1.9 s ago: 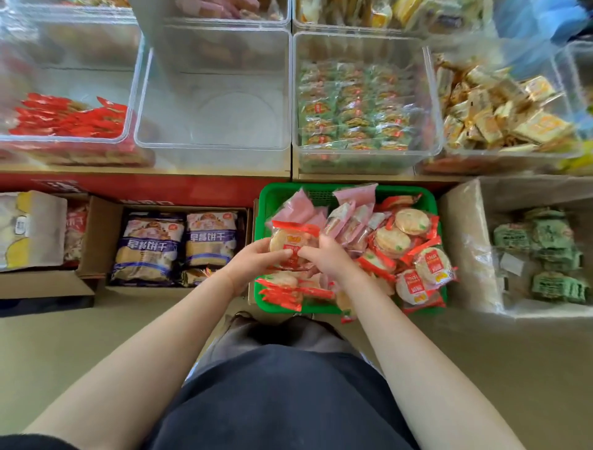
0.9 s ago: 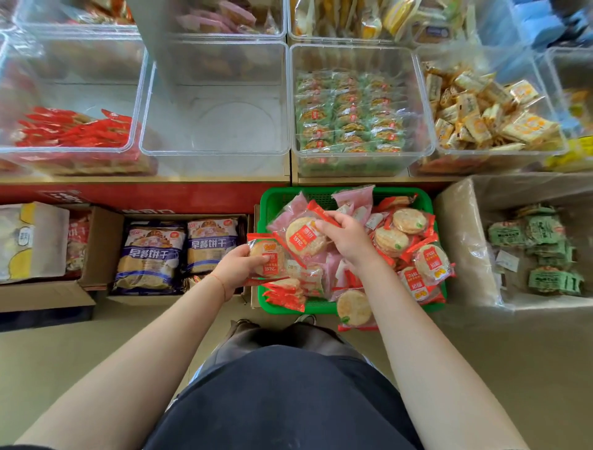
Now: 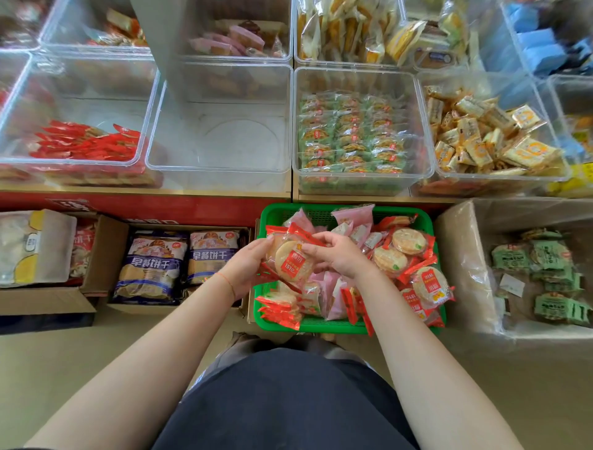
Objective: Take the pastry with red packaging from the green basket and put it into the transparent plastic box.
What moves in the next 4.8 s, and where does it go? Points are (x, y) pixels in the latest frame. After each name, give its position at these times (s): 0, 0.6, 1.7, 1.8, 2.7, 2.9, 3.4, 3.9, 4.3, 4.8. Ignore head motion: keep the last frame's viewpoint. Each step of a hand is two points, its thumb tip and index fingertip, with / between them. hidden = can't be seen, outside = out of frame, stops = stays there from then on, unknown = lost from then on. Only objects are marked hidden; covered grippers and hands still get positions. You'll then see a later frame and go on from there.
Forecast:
round pastry in red wrapper: (274, 241) (216, 244) outside outside (46, 98) (47, 100) (54, 85) (98, 125) stops
round pastry in red wrapper: (294, 258) (243, 236) (30, 130) (26, 114) (82, 125) (75, 124) (69, 116) hidden hidden hidden
left hand: (274, 237)/(285, 245) (205, 234)/(214, 231) outside outside (37, 108)/(33, 105) (37, 108)/(33, 105) (39, 114)/(33, 93) (40, 115)/(41, 99) (40, 114)/(41, 99) (58, 146)/(71, 156)
right hand: (302, 250)/(306, 242) (244, 213)/(254, 220) (42, 117)/(75, 122) (45, 110)/(69, 110) (92, 126)/(103, 129) (82, 125)/(99, 132) (52, 85)/(61, 83) (110, 124)/(101, 122) (99, 123)/(104, 115) (105, 145)/(101, 147)

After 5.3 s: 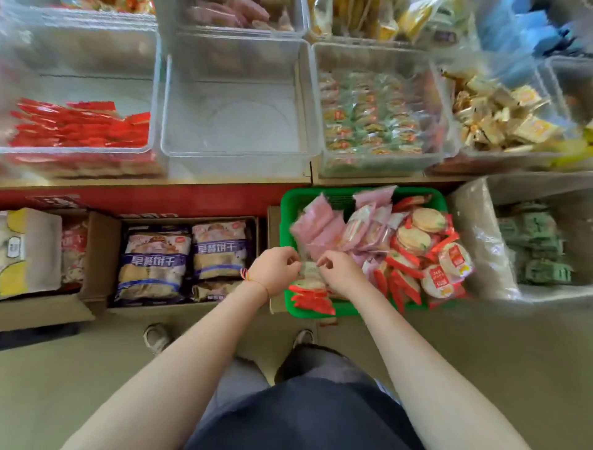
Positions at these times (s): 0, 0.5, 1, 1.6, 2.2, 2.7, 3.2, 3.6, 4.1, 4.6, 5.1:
round pastry in red wrapper: hidden (335, 323) (335, 323) (335, 323) (335, 323) (329, 315) (328, 314) (326, 317) (359, 345) (380, 364) (126, 321)
round pastry in red wrapper: (309, 286) (310, 288) (326, 286) (323, 396) (320, 348) (313, 318) (309, 323) (310, 324) (331, 354) (338, 369) (94, 323)
left hand: (297, 263)/(298, 264) (298, 298)/(294, 283) (315, 303)/(296, 273) (322, 391)/(321, 388) (322, 349)/(316, 344) (313, 318)/(310, 315) (309, 322)/(307, 321) (310, 323)/(308, 323) (329, 348)/(326, 345) (334, 365)/(337, 353) (106, 294)/(127, 292)
right hand: (321, 268)/(318, 267) (320, 294)/(317, 285) (344, 274)/(341, 273) (340, 366)/(346, 373) (344, 347)/(344, 346) (324, 323)/(325, 313) (324, 325)/(322, 320) (321, 322)/(320, 321) (357, 348)/(362, 339) (391, 374)/(387, 355) (141, 308)/(150, 323)

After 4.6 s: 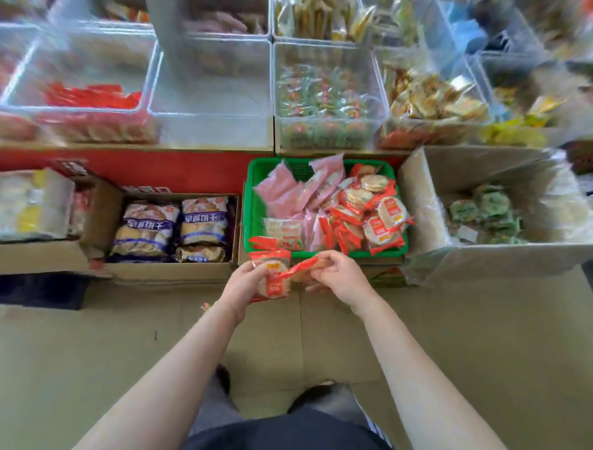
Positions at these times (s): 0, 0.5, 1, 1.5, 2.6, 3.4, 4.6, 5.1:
round pastry in red wrapper: (304, 268) (116, 211) (117, 121) (121, 63) (132, 80) (144, 92) stops
round pastry in red wrapper: (271, 275) (75, 211) (55, 119) (46, 47) (99, 80) (61, 55) hidden hidden
round pastry in red wrapper: (265, 242) (265, 242) (265, 242) (265, 242) (265, 242) (265, 242) (284, 176) (249, 170)
round pastry in red wrapper: (266, 248) (266, 248) (266, 248) (266, 248) (266, 248) (266, 248) (274, 198) (265, 186)
left hand: (270, 275)/(276, 269) (93, 194)/(110, 201) (59, 119)/(61, 119) (59, 62)/(57, 60) (102, 76)/(106, 75) (111, 79)/(113, 94) (271, 178)/(272, 183) (243, 166)/(246, 171)
right hand: (313, 276)/(313, 265) (115, 199)/(121, 214) (111, 116)/(116, 115) (115, 50)/(119, 51) (134, 63)/(127, 63) (135, 102)/(128, 107) (286, 186)/(285, 189) (270, 175)/(269, 182)

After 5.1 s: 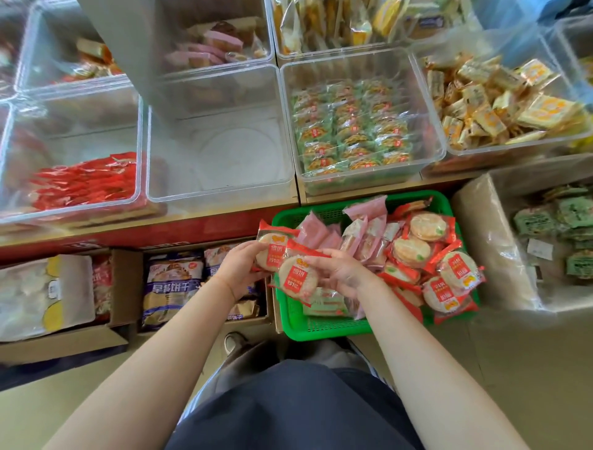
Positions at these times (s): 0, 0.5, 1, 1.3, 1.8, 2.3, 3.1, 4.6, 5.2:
round pastry in red wrapper: (137, 152) (137, 152) (137, 152) (137, 152) (137, 152) (137, 152) (137, 152) (111, 136) hidden
round pastry in red wrapper: (275, 247) (149, 259) outside outside (63, 160) (62, 158) hidden hidden hidden
round pastry in red wrapper: (299, 273) (158, 261) outside outside (7, 126) (27, 137) (32, 148) (59, 149) (59, 149)
left hand: (268, 246)/(271, 246) (173, 245)/(182, 238) (5, 202)/(20, 206) (2, 170)/(11, 168) (45, 154)/(61, 162) (24, 151)/(13, 125) (16, 152)/(17, 126) (50, 155)/(59, 156) (46, 155)/(55, 158)
right hand: (303, 259)/(301, 259) (194, 246)/(196, 246) (13, 213)/(45, 207) (20, 162)/(46, 161) (61, 128)/(77, 125) (70, 151)/(64, 144) (51, 156)/(58, 155) (128, 130)/(127, 124) (95, 157)/(96, 141)

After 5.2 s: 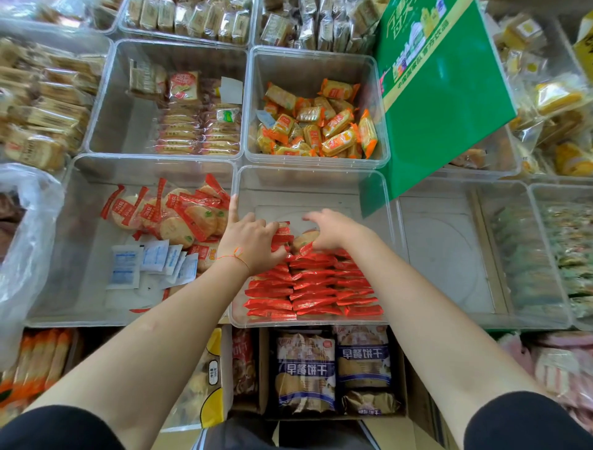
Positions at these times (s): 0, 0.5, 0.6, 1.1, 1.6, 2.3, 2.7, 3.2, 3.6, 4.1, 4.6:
round pastry in red wrapper: hidden hidden hidden hidden outside outside outside outside outside (356, 394) (345, 346)
round pastry in red wrapper: hidden hidden hidden hidden hidden hidden outside outside (533, 373) (387, 358) (371, 320)
left hand: (288, 243)/(268, 235) (285, 244)/(270, 230) (285, 244)/(272, 227) (340, 288)/(328, 269) (543, 398)/(530, 391) outside outside outside (505, 425)/(495, 402) (365, 406)/(356, 363) (344, 375)/(335, 335)
right hand: (316, 243)/(304, 216) (304, 250)/(302, 248) (307, 245)/(304, 239) (366, 296)/(356, 298) (572, 383)/(563, 367) outside outside outside (560, 396)/(540, 370) (399, 392)/(387, 361) (378, 341)/(371, 320)

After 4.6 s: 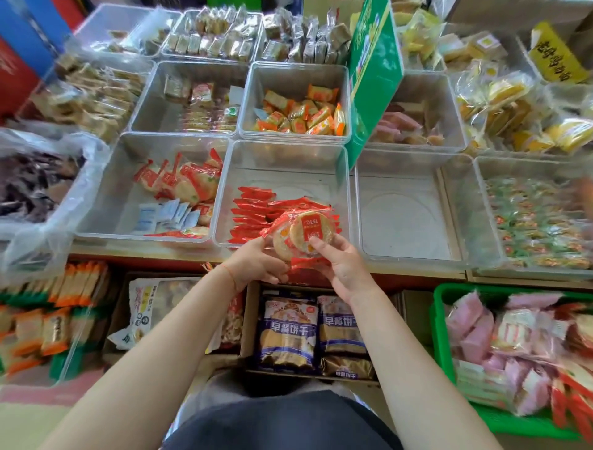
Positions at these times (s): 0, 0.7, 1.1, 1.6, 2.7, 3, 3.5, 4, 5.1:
round pastry in red wrapper: (283, 238) (253, 169) (288, 174) (274, 188) (290, 194) (290, 194) (290, 194) hidden hidden
round pastry in red wrapper: (311, 233) (304, 197) (320, 186) (290, 184) (320, 206) (320, 206) (320, 206) hidden hidden
round pastry in red wrapper: hidden hidden hidden hidden hidden hidden hidden (585, 383) outside
left hand: (288, 271)/(287, 249) (255, 180)/(253, 177) (286, 177)/(283, 174) (276, 190)/(282, 190) (295, 217)/(298, 226) (339, 278)/(345, 284) (423, 360)/(433, 368) (564, 374)/(571, 380) outside
right hand: (309, 238)/(311, 232) (297, 201)/(301, 198) (309, 188)/(323, 185) (293, 182)/(285, 176) (328, 220)/(314, 221) (372, 298)/(361, 300) (477, 393)/(463, 390) (577, 387)/(584, 369) outside

